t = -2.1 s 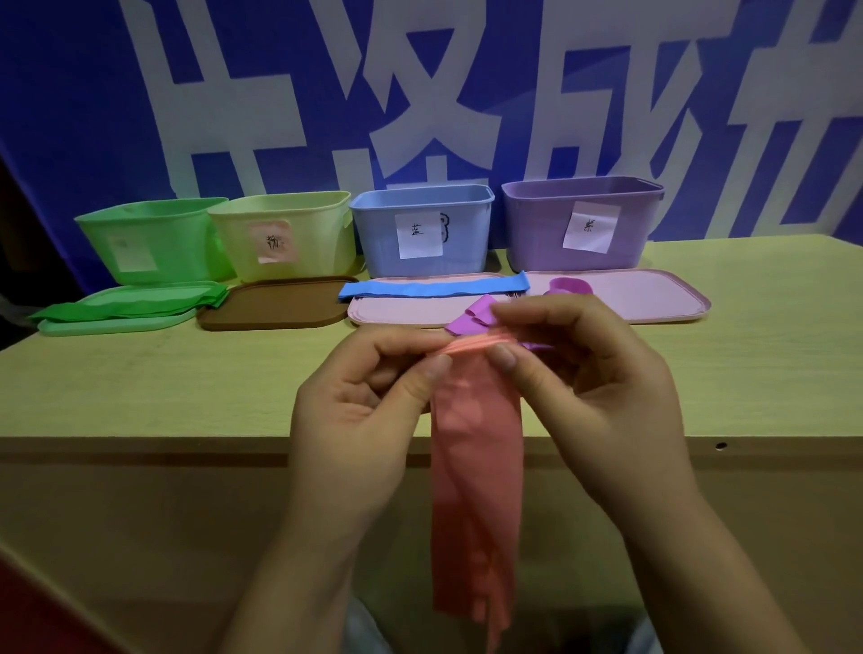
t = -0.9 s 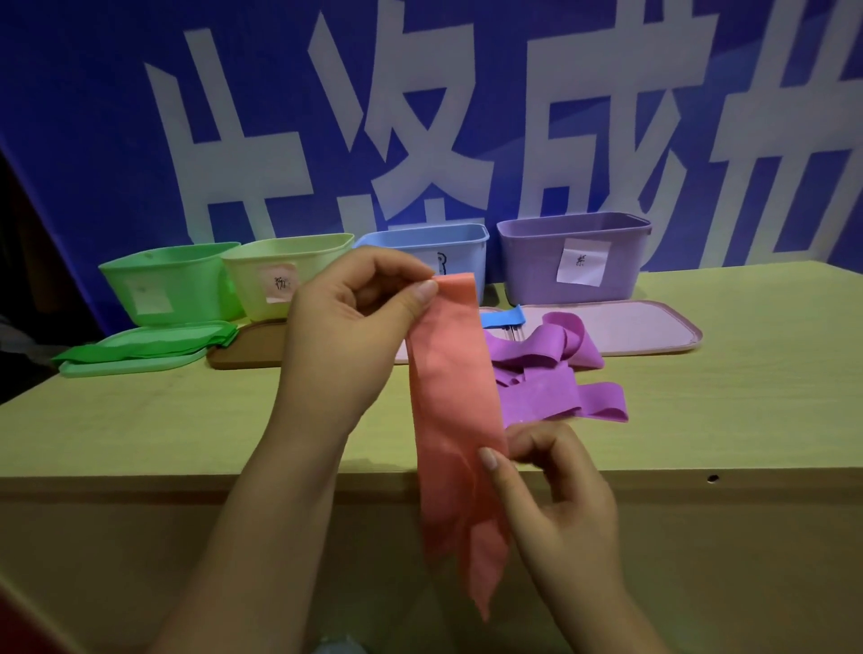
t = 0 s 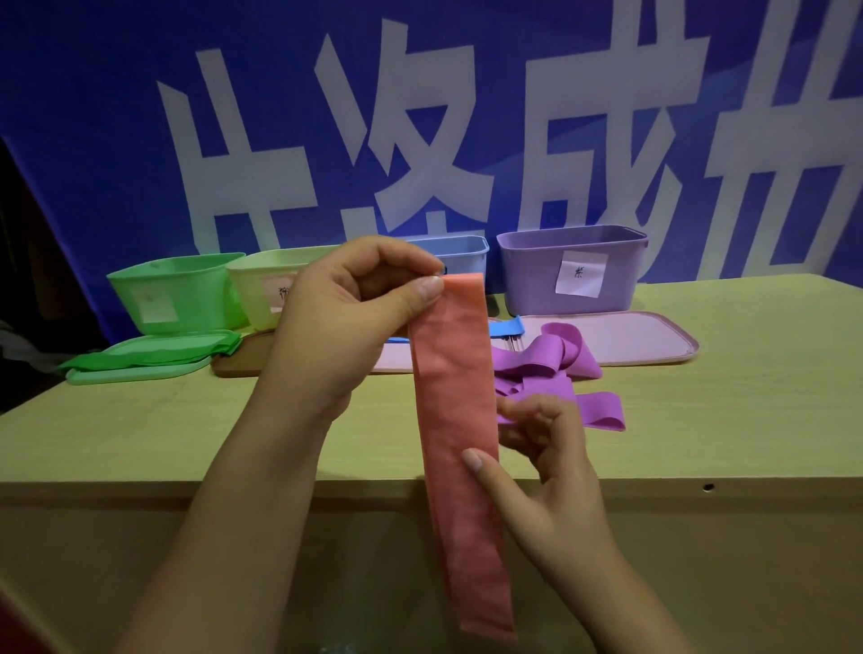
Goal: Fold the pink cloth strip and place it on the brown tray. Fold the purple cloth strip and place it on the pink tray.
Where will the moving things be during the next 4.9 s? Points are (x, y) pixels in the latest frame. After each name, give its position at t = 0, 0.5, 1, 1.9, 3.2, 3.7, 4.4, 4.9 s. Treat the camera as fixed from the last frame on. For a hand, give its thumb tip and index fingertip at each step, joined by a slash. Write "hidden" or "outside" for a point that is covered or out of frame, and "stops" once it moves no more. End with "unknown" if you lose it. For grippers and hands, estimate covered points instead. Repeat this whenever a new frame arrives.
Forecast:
pink cloth strip: (461, 445) (377, 416) (302, 393) (328, 351) (274, 344) (276, 351) (283, 350) (283, 350)
purple cloth strip: (531, 359) (531, 359) (531, 359) (531, 359) (531, 359) (531, 359) (521, 358) (538, 333)
left hand: (439, 283)/(443, 264) (358, 251)/(354, 234) (276, 211)/(274, 197) (280, 157)/(281, 139) (197, 347)/(205, 341) (204, 346)/(194, 341) (491, 361)/(489, 332) (494, 300)/(503, 307)
right hand: (465, 458)/(503, 414) (392, 479)/(383, 457) (377, 483)/(386, 443) (390, 453)/(402, 439) (361, 335)/(368, 317) (358, 335)/(369, 318) (549, 355)/(551, 334) (536, 309)/(539, 305)

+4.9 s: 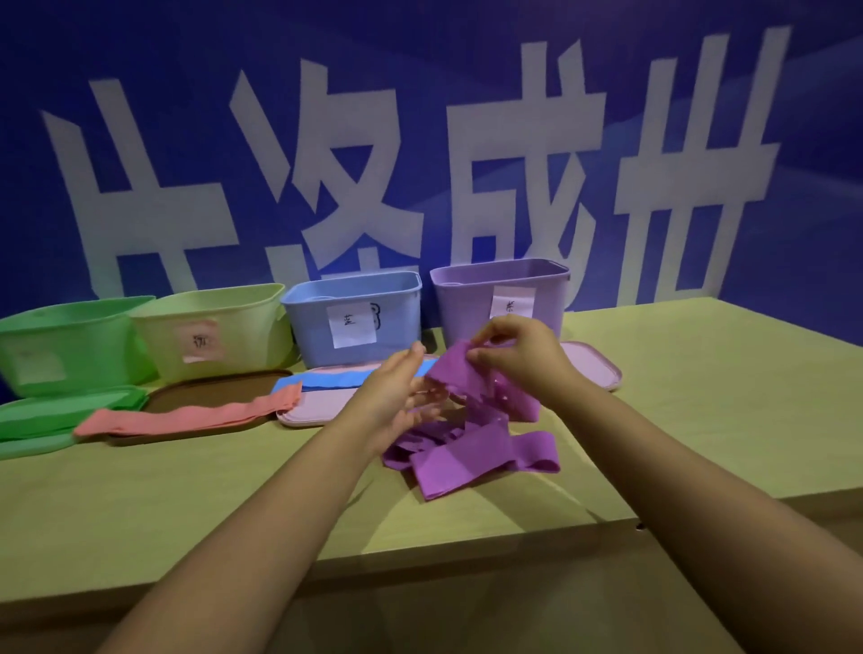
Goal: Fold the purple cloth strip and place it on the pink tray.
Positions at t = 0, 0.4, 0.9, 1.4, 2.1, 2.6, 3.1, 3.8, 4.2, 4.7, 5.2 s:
purple cloth strip: (472, 373) (452, 343) (461, 343) (433, 331) (313, 469) (369, 514) (376, 519) (395, 520) (402, 501) (413, 555) (409, 543)
purple cloth strip: (462, 460) (462, 460) (462, 460) (462, 460) (462, 460) (462, 460) (441, 461) (484, 293) (494, 319) (405, 574) (396, 567)
left hand: (424, 345)/(434, 351) (423, 313)/(427, 301) (448, 292)/(430, 278) (414, 151)/(417, 146) (244, 328)/(187, 288) (331, 400)/(348, 380) (340, 417)/(358, 400) (372, 401)/(390, 380) (371, 377)/(396, 371) (384, 393)/(400, 403) (398, 419)/(413, 402)
right hand: (467, 352)/(469, 348) (469, 372)/(482, 367) (455, 268)/(447, 261) (417, 288)/(418, 258) (344, 636)/(334, 621) (426, 564)/(408, 539) (460, 473)/(439, 426) (525, 215)/(516, 228) (539, 195)/(497, 210) (407, 472)/(386, 474) (419, 416)/(417, 415)

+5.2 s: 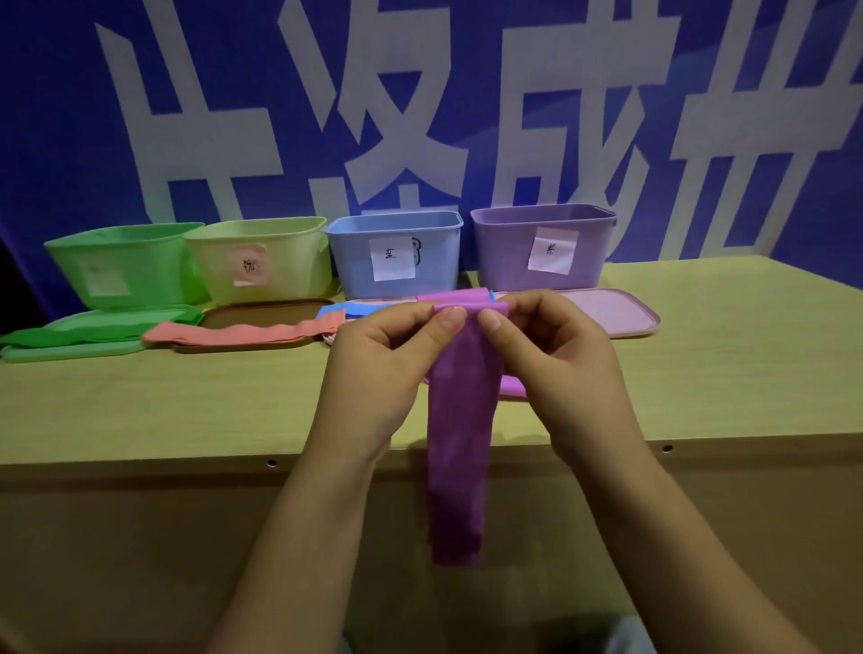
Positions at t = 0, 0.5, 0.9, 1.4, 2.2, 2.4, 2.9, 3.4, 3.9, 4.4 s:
purple cloth strip: (458, 432) (487, 447) (483, 443) (491, 461) (443, 444) (428, 412) (409, 419) (390, 441) (390, 451) (417, 455)
purple cloth strip: (458, 432) (486, 448) (482, 445) (489, 465) (439, 448) (424, 414) (408, 420) (398, 442) (398, 452) (422, 457)
purple cloth strip: (563, 380) (563, 380) (563, 380) (563, 380) (563, 380) (563, 380) (563, 380) (563, 380) (458, 344) (478, 301)
left hand: (465, 311)/(476, 300) (440, 316)/(458, 302) (465, 324)/(482, 319) (494, 327)/(494, 329) (462, 328)/(473, 296) (431, 303)/(443, 271) (399, 304)/(396, 278) (378, 332)/(359, 286) (374, 346)/(383, 330) (384, 333)/(407, 340)
right hand: (480, 314)/(478, 313) (500, 329)/(496, 329) (506, 330)/(508, 330) (506, 339)/(513, 345) (446, 418)/(443, 413) (430, 499)/(414, 495) (437, 510)/(421, 511) (449, 342)/(449, 323) (462, 290)/(457, 280) (496, 240)/(480, 253)

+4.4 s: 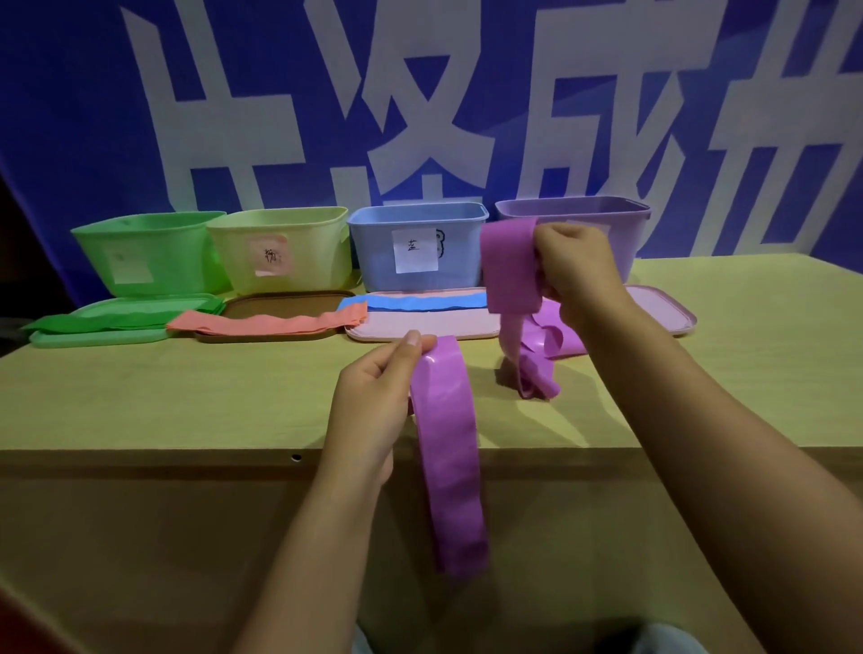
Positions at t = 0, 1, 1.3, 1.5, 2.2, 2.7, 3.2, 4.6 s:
purple cloth strip: (449, 456) (474, 527) hidden hidden hidden (432, 508) (436, 526) hidden
purple cloth strip: (449, 456) (474, 527) hidden hidden hidden (432, 508) (440, 526) hidden
purple cloth strip: (515, 297) (480, 427) (488, 439) (502, 462) (512, 453) (549, 502) (532, 487) (537, 489)
left hand: (416, 329)/(439, 336) (429, 331)/(444, 332) (457, 343)/(469, 336) (483, 372)/(500, 371) (510, 413)/(506, 435) (475, 371)/(484, 372) (484, 372)/(492, 363) (477, 395)/(505, 369)
right hand: (532, 233)/(516, 247) (482, 408)/(445, 392) (516, 377)/(507, 384) (541, 314)/(460, 356) (531, 324)/(515, 310) (503, 395)/(489, 361) (499, 379)/(497, 367) (514, 389)/(520, 381)

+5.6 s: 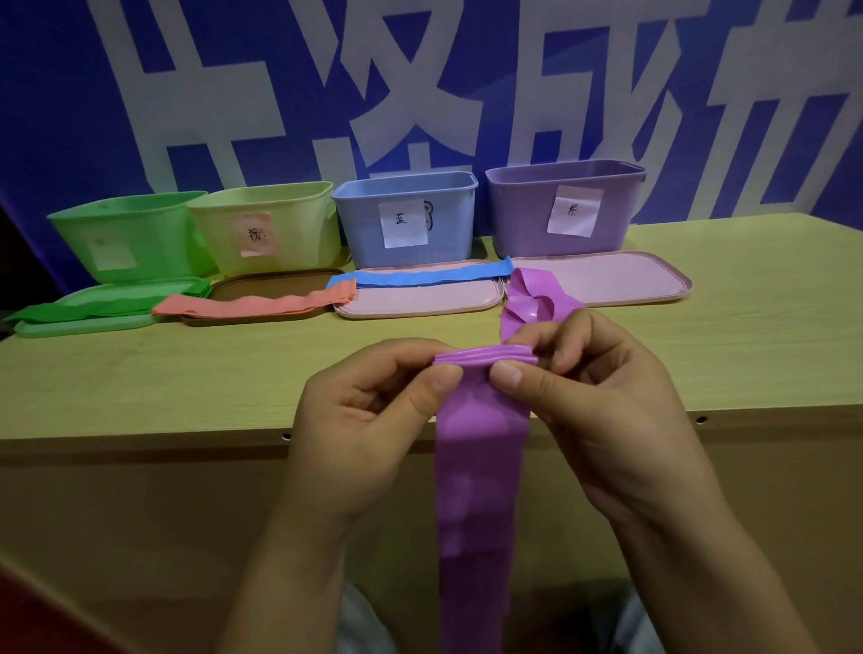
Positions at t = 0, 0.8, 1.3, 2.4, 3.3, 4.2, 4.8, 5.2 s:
purple cloth strip: (477, 492) (475, 449) (480, 435) (489, 437) (464, 435) (437, 357) (430, 345) (414, 359)
left hand: (459, 368)/(484, 352) (452, 307)/(466, 287) (466, 311)/(478, 292) (497, 307)/(500, 287) (431, 231)/(439, 218) (413, 181)/(425, 172) (381, 104)/(394, 88) (380, 122)/(390, 109)
right hand: (506, 398)/(562, 382) (485, 395)/(506, 366) (491, 403)/(503, 380) (461, 341)/(460, 318) (452, 416)/(450, 402) (465, 380)/(465, 370) (455, 403)/(438, 406) (454, 422)/(471, 409)

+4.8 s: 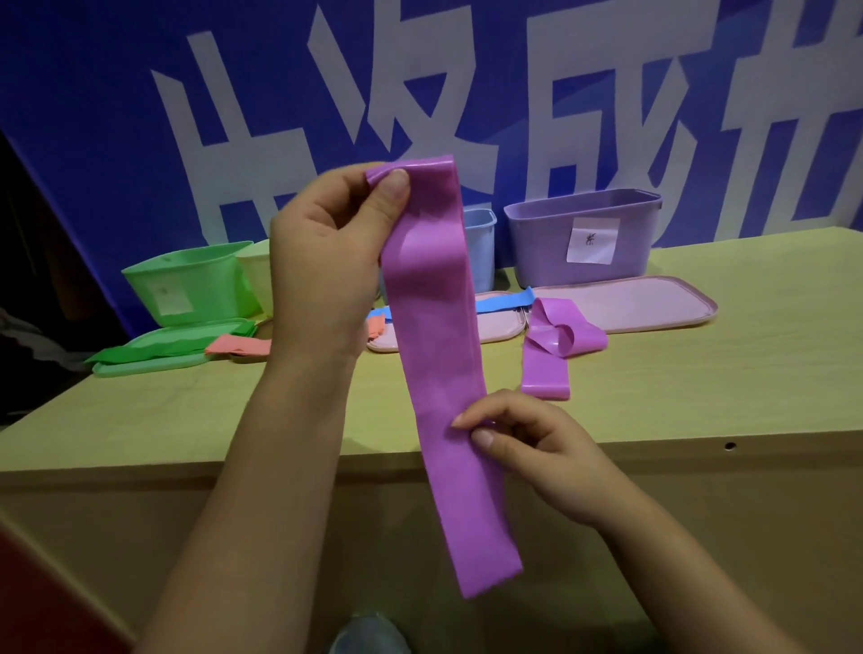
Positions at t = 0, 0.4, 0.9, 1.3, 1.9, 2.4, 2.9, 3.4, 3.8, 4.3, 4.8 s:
purple cloth strip: (445, 378) (432, 390) (428, 400) (433, 371) (416, 373) (430, 402) (449, 446) (473, 441) (477, 453) (474, 436) (508, 535)
purple cloth strip: (556, 341) (556, 341) (556, 341) (556, 341) (556, 341) (556, 341) (556, 341) (548, 345) (553, 320) (575, 273) (492, 369)
left hand: (395, 179)/(405, 166) (396, 190)/(403, 179) (388, 203)/(394, 199) (384, 192)/(389, 182) (335, 185)/(344, 177) (358, 234)/(367, 225) (417, 335)/(445, 314) (426, 379)/(468, 372) (437, 368)/(469, 349) (435, 328)/(448, 316) (501, 321)/(491, 324)
right hand: (473, 431)/(456, 433) (472, 449)/(488, 436) (457, 446)/(453, 434) (500, 402)/(439, 423) (449, 445)/(445, 431) (456, 459)/(450, 392) (484, 505)/(474, 503) (581, 358)/(573, 341) (595, 277)/(607, 254) (577, 153)/(560, 136) (470, 248)/(460, 242)

